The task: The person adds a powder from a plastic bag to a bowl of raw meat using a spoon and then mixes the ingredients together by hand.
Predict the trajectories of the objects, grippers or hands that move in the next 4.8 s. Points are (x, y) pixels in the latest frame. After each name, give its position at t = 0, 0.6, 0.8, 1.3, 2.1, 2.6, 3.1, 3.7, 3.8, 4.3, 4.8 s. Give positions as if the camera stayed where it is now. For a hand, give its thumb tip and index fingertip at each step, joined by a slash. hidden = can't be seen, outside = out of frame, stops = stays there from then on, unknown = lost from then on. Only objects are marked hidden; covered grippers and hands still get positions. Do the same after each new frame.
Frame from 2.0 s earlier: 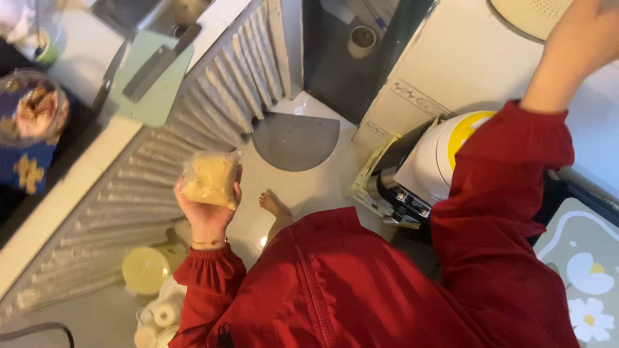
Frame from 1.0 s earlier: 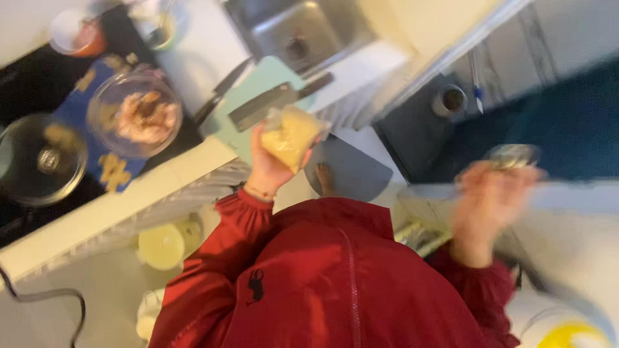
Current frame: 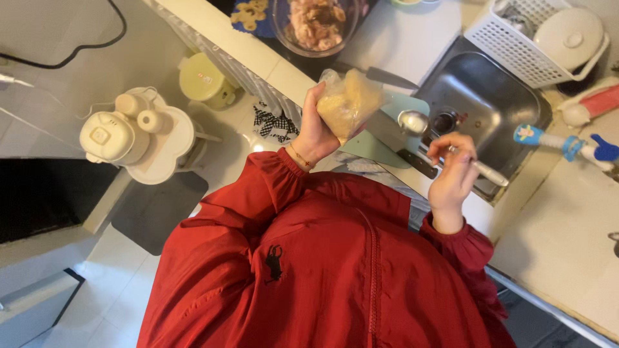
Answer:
clear plastic bag of yellow powder: (348, 103) (320, 73) (318, 63) (317, 42) (297, 21) (300, 11) (302, 11) (302, 7) (303, 6) (304, 4) outside
metal spoon: (451, 150) (347, 85) (340, 73) (338, 22) outside outside outside outside outside outside outside
left hand: (326, 84)/(352, 92) (292, 57)/(323, 61) (288, 44)/(321, 52) (287, 25)/(318, 36) (278, 1)/(304, 8) outside/(303, 1) outside outside outside outside outside
right hand: (468, 154)/(438, 149) (342, 86)/(344, 93) (334, 70)/(337, 79) (335, 17)/(341, 34) outside outside outside outside outside outside outside

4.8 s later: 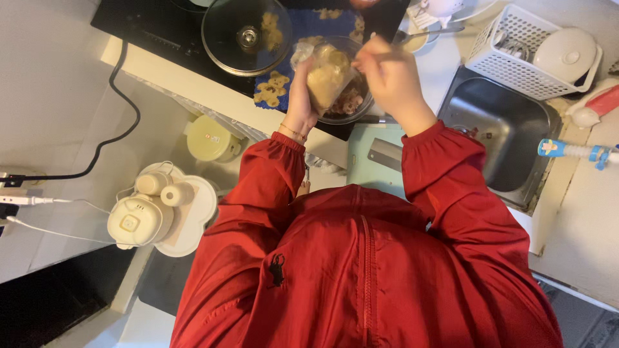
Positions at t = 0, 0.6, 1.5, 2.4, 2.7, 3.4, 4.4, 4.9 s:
clear plastic bag of yellow powder: (327, 77) (322, 58) (336, 43) (345, 43) (348, 41) (361, 52) (337, 57) (324, 62)
metal spoon: (369, 58) (408, 63) (384, 79) (386, 79) (386, 75) (390, 73) (395, 73) (396, 67)
left hand: (313, 63)/(324, 66) (317, 51)/(316, 44) (342, 48)/(330, 22) (351, 52)/(345, 20) (355, 56)/(349, 26) (362, 72)/(361, 31) (340, 72)/(335, 36) (315, 49)/(318, 45)
right hand: (367, 58)/(361, 66) (420, 56)/(410, 65) (398, 72)/(384, 81) (394, 71)/(384, 79) (394, 70)/(383, 78) (401, 66)/(390, 74) (408, 66)/(397, 75) (409, 64)/(400, 71)

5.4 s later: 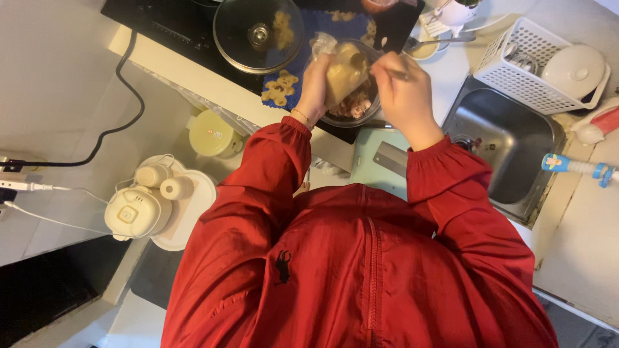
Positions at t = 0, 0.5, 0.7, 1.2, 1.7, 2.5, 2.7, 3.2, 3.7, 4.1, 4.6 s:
clear plastic bag of yellow powder: (345, 72) (345, 67) (340, 57) (343, 52) (349, 50) (340, 59) (339, 64) (341, 75) (349, 76) stops
metal spoon: (381, 70) (389, 71) (393, 69) (415, 67) (399, 73) (398, 79) (404, 77) (407, 55) (406, 46) (447, 20) (416, 27)
left hand: (336, 61)/(340, 62) (334, 52)/(340, 47) (335, 47)/(340, 39) (338, 47)/(342, 42) (352, 61)/(348, 34) (337, 40)/(336, 34) (325, 45)/(339, 56) (319, 56)/(347, 60) (325, 53)/(351, 61) (328, 52)/(352, 64) (331, 44)/(356, 57)
right hand: (384, 67)/(380, 75) (388, 71)/(382, 76) (393, 71)/(384, 76) (427, 65)/(415, 71) (407, 72)/(399, 79) (410, 77)/(401, 83) (416, 74)/(406, 80) (424, 48)/(420, 53) (442, 37)/(412, 50) (523, 0)/(469, 26) (474, 7)/(432, 43)

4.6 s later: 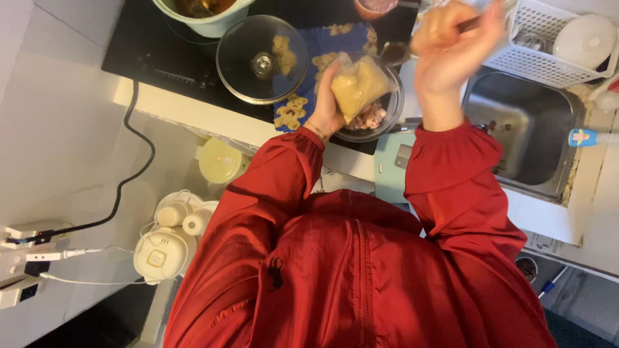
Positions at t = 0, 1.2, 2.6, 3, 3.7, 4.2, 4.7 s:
clear plastic bag of yellow powder: (359, 86) (351, 82) (363, 64) (368, 64) (353, 71) (357, 78) (354, 78)
metal spoon: (435, 39) (417, 64) (429, 87) (430, 87) (429, 82) (402, 84) (411, 87)
left hand: (338, 63)/(364, 70) (334, 60)/(357, 68) (369, 73)/(368, 48) (372, 77)/(371, 51) (348, 47)/(357, 53) (349, 55)/(354, 57) (355, 68)/(359, 62)
right hand: (499, 13)/(453, 52) (468, 59)/(429, 81) (446, 69)/(439, 99) (446, 70)/(440, 102) (468, 73)/(443, 81) (421, 78)/(408, 88) (434, 85)/(414, 90)

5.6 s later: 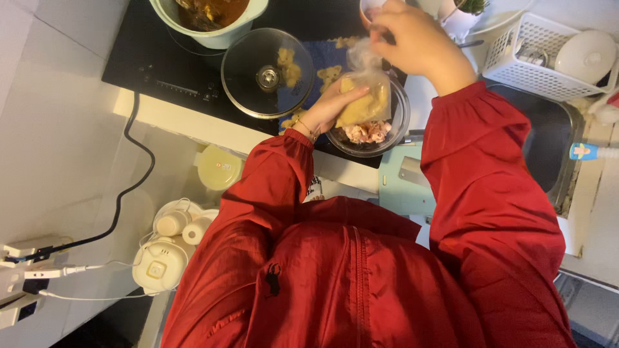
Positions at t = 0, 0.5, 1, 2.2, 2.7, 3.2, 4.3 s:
clear plastic bag of yellow powder: (366, 95) (373, 92) (383, 88) (370, 80) (374, 86) (375, 84) (363, 86)
metal spoon: (385, 33) (401, 30) (420, 27) (433, 113) (425, 105) (424, 111) (405, 116)
left hand: (372, 94)/(372, 81) (382, 94)/(379, 71) (388, 94)/(385, 70) (365, 64)/(368, 70) (375, 76)/(372, 69) (378, 85)/(367, 70) (370, 85)/(358, 78)
right hand: (378, 48)/(380, 52) (393, 27)/(391, 30) (404, 35)/(396, 23) (448, 130)/(432, 123) (446, 119)/(427, 117) (448, 122)/(427, 119) (417, 124)/(404, 123)

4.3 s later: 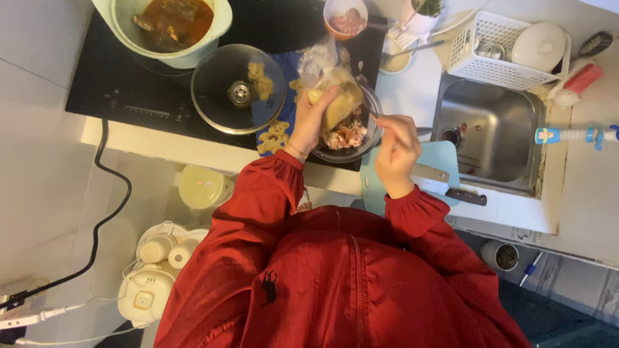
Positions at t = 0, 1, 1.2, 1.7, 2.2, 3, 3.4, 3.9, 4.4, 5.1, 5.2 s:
clear plastic bag of yellow powder: (336, 92) (336, 94) (336, 91) (336, 90) (335, 90) (342, 87) (346, 92) (354, 99) (353, 96) (327, 86) (328, 86)
metal spoon: (379, 118) (388, 123) (388, 116) (385, 116) (382, 128) (397, 124) (396, 126) (396, 125) (395, 126) (389, 123) (382, 124)
left hand: (342, 91)/(331, 84) (351, 100)/(330, 84) (352, 97)/(329, 82) (350, 95)/(324, 79) (346, 99)/(332, 79) (353, 107)/(334, 75) (356, 111)/(342, 75) (356, 118)/(351, 78) (359, 113)/(351, 75) (321, 76)/(323, 73) (314, 74)/(328, 74)
right hand: (392, 125)/(379, 125) (402, 127)/(382, 127) (409, 122)/(390, 123) (409, 125)/(388, 124) (400, 131)/(381, 129) (424, 132)/(399, 141) (421, 131)/(396, 144) (420, 130)/(395, 144) (421, 130)/(397, 143) (410, 130)/(395, 131) (399, 131)/(385, 129)

